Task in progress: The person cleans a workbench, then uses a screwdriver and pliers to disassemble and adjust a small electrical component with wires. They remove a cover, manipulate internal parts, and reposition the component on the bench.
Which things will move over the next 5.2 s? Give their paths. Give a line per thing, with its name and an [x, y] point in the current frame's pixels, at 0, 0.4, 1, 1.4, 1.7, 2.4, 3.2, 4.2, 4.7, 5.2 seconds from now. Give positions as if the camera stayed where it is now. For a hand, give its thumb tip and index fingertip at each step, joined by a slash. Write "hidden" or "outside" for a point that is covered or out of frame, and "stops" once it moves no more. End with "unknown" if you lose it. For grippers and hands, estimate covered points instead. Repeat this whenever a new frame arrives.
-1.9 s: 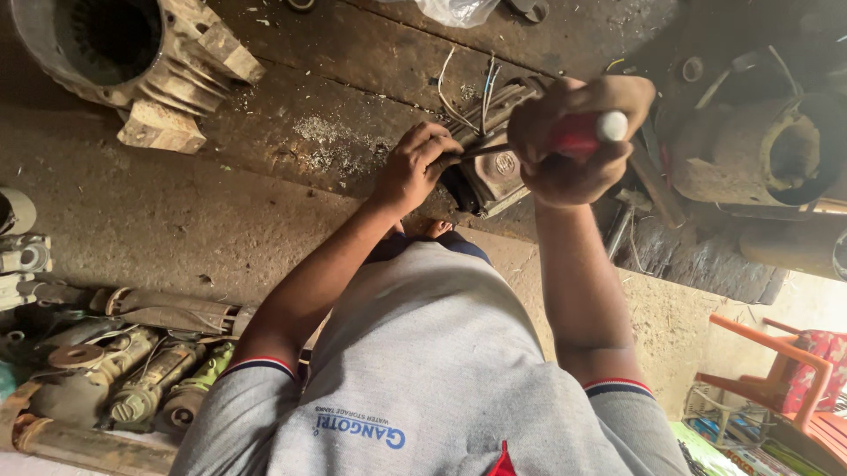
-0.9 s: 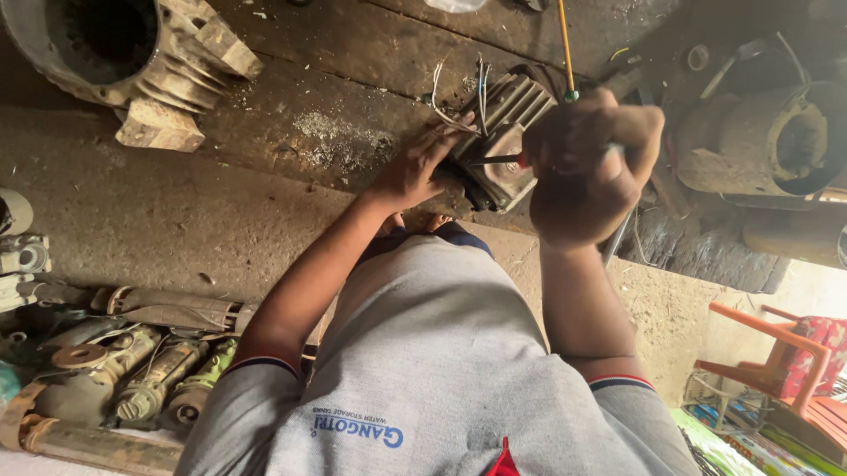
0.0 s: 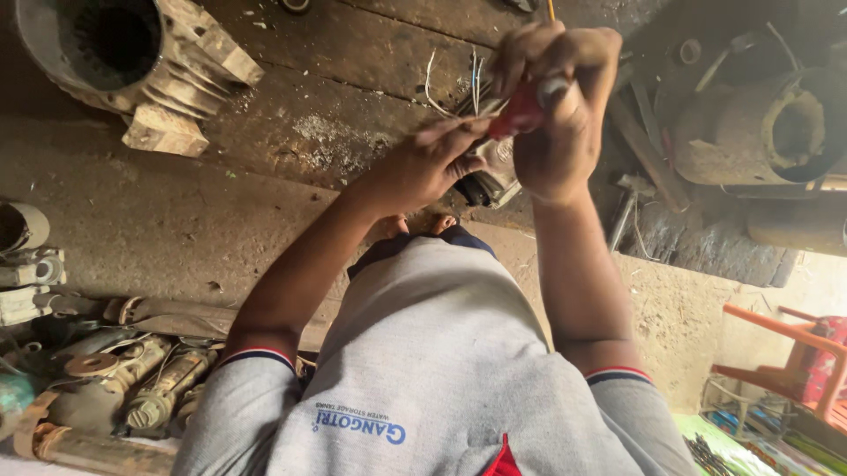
red-handled screwdriver: [510, 122] [513, 133] [524, 115] [523, 133] [554, 132] [555, 138] [654, 176] [603, 196] [555, 218] hidden
left hand: [480, 162]/[489, 127] [510, 165]/[474, 127] [514, 154]/[492, 123] [511, 166]/[482, 130] [502, 158]/[490, 144] [463, 160]/[461, 143] [452, 164]/[447, 154] [352, 143]/[343, 135] [342, 140]/[344, 130] [344, 119]/[339, 108]
right hand: [604, 74]/[543, 103] [567, 112]/[542, 76] [624, 73]/[541, 78] [577, 136]/[552, 81] [609, 88]/[537, 89] [638, 73]/[557, 85] [818, 190]/[760, 158] [642, 207]/[634, 206] [545, 246]/[566, 220] [567, 207]/[584, 183]

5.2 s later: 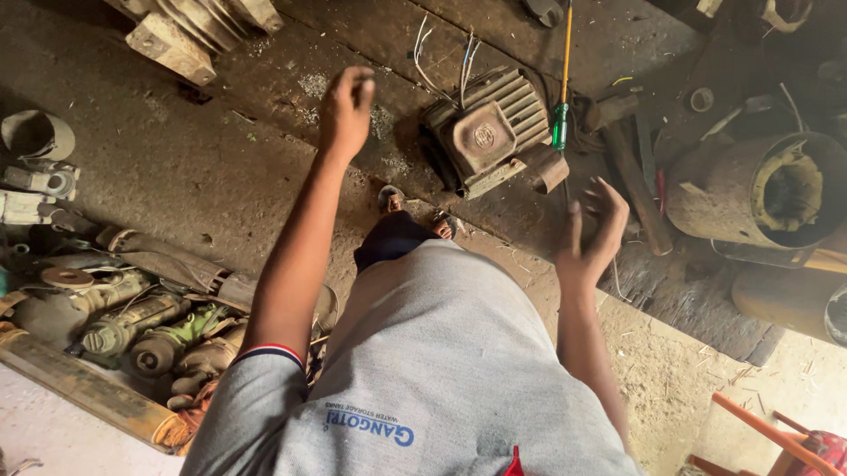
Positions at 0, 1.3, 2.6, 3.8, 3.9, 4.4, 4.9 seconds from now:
small finned electric motor with wires: [487, 131] [487, 131] [487, 131] [480, 90] [480, 91] [483, 90] [486, 96]
square metal terminal cover: [482, 136] [457, 99] [487, 28] [317, 63] [319, 63] [330, 59] [318, 53]
left hand: [371, 85]/[368, 74] [411, 71]/[439, 72] [485, 119]/outside [382, 97]/[387, 98] [382, 94]/[387, 96] [348, 91]/[340, 66] [463, 25]/[503, 41]
right hand: [575, 208]/[597, 187] [439, 114]/[490, 55] [518, 48]/[521, 26] [533, 118]/[562, 96] [531, 119]/[559, 97] [529, 120]/[558, 97] [537, 148]/[555, 122]

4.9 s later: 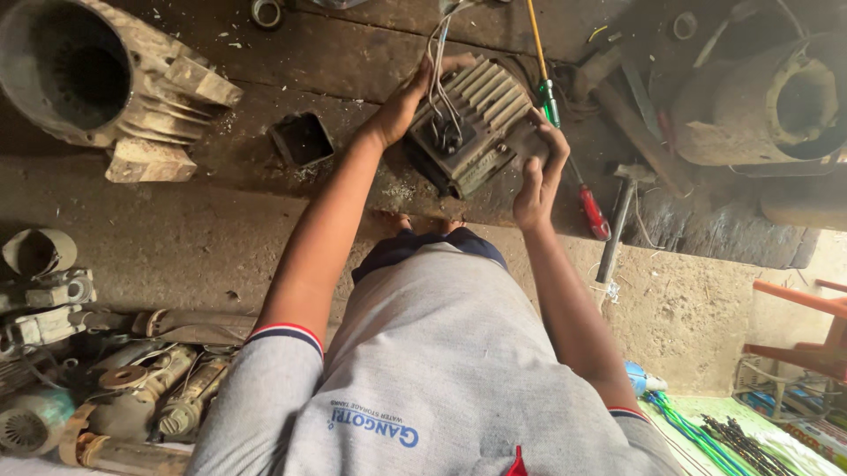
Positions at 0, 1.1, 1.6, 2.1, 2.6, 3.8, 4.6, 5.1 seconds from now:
green-handled screwdriver with yellow shaft: [540, 56] [540, 56] [522, 77] [638, 127] [608, 179] [633, 212] [465, 232] [468, 226]
small finned electric motor with wires: [468, 126] [444, 125] [455, 135] [459, 143] [461, 138] [468, 148] stops
left hand: [426, 63]/[469, 59] [446, 156]/[428, 142] [427, 149]/[420, 145] [465, 189]/[425, 136] [479, 206]/[437, 126] [477, 211]/[481, 206] [394, 217]/[415, 210] [443, 207]/[469, 209]
right hand: [532, 160]/[544, 126] [453, 153]/[457, 140] [528, 134]/[541, 115] [672, 109]/[687, 115] [778, 241]/[762, 167] [836, 215]/[838, 165] [607, 189]/[606, 171] [587, 192]/[554, 193]

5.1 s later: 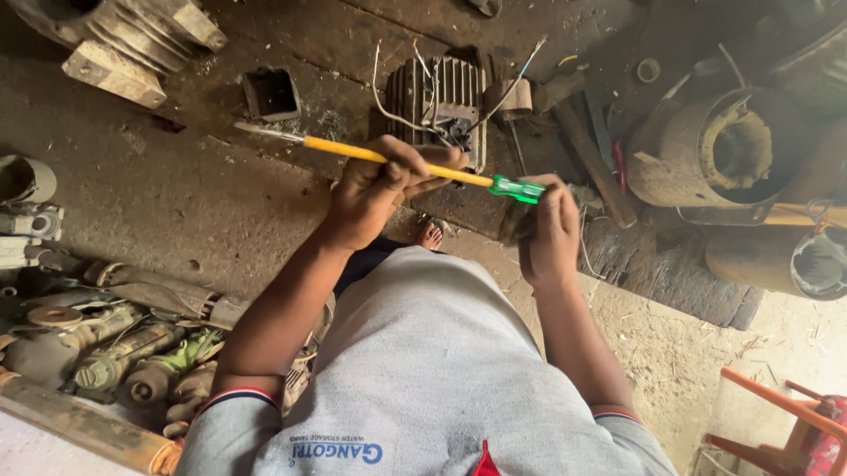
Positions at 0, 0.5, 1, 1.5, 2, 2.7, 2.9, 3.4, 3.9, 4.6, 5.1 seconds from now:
green-handled screwdriver with yellow shaft: [417, 167] [606, 178] [538, 136] [532, 146] [545, 125] [564, 79] [549, 63] [545, 81] [532, 93] [537, 90] [561, 107]
left hand: [405, 164]/[431, 171] [457, 134]/[460, 128] [472, 130]/[475, 127] [470, 134]/[470, 131] [467, 132]/[469, 132] [499, 126]/[505, 85] [525, 114]/[543, 62] [515, 108]/[538, 74] [524, 132]/[504, 105] [523, 130]/[509, 94] [495, 131]/[480, 100]
right hand: [555, 186]/[524, 185] [804, 247]/[736, 185] [685, 166]/[644, 110] [688, 180]/[591, 162] [707, 144]/[630, 101] [667, 1]/[618, 5] outside/[623, 33] outside/[601, 61] outside/[616, 2] [718, 16]/outside [747, 83]/[672, 43]

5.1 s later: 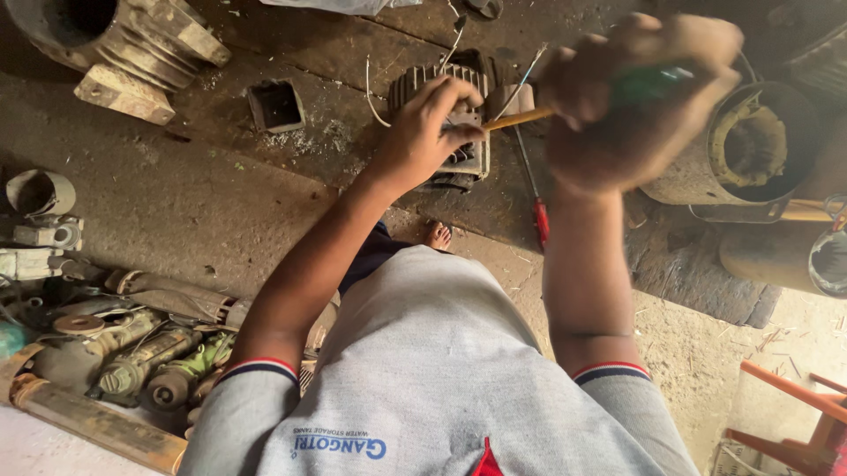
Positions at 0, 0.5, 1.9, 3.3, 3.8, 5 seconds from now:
green-handled screwdriver with yellow shaft: [545, 114] [528, 113] [502, 95] [530, 87] [512, 89] [568, 113]
left hand: [490, 137]/[474, 106] [456, 158]/[439, 126] [458, 160]/[449, 113] [514, 118]/[498, 97] [503, 126]/[499, 85] [491, 151]/[479, 100]
right hand: [729, 84]/[651, 48] [728, 101]/[630, 80] outside/[557, 34] outside/[570, 63] outside/[565, 9] [730, 49]/[644, 50]

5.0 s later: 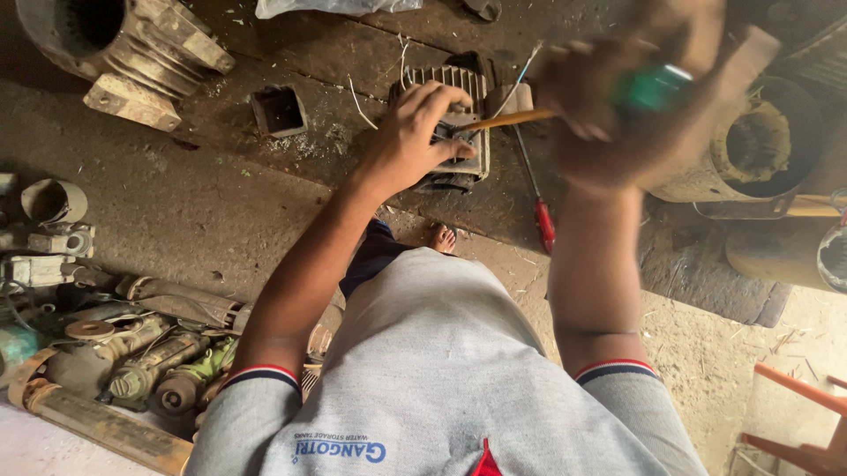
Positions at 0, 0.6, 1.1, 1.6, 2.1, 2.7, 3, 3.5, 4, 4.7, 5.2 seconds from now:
green-handled screwdriver with yellow shaft: [545, 114] [595, 126] [547, 112] stops
left hand: [481, 151]/[466, 101] [385, 175]/[377, 160] [373, 183]/[367, 173] [365, 195]/[359, 186] [364, 204]/[358, 196] [360, 189]/[356, 182] [365, 191]/[361, 184] [378, 195]/[374, 186] [442, 179]/[424, 135] [453, 203]/[434, 119] [449, 198]/[434, 118]
right hand: [709, 44]/[623, 48] [685, 152]/[669, 157] [601, 139]/[618, 130] [594, 128]/[608, 115] [579, 118]/[602, 112] [608, 132]/[613, 129] [599, 107]/[618, 78] [601, 147]/[563, 153] [546, 187]/[556, 172] [539, 178]/[563, 164] [540, 171]/[563, 162]

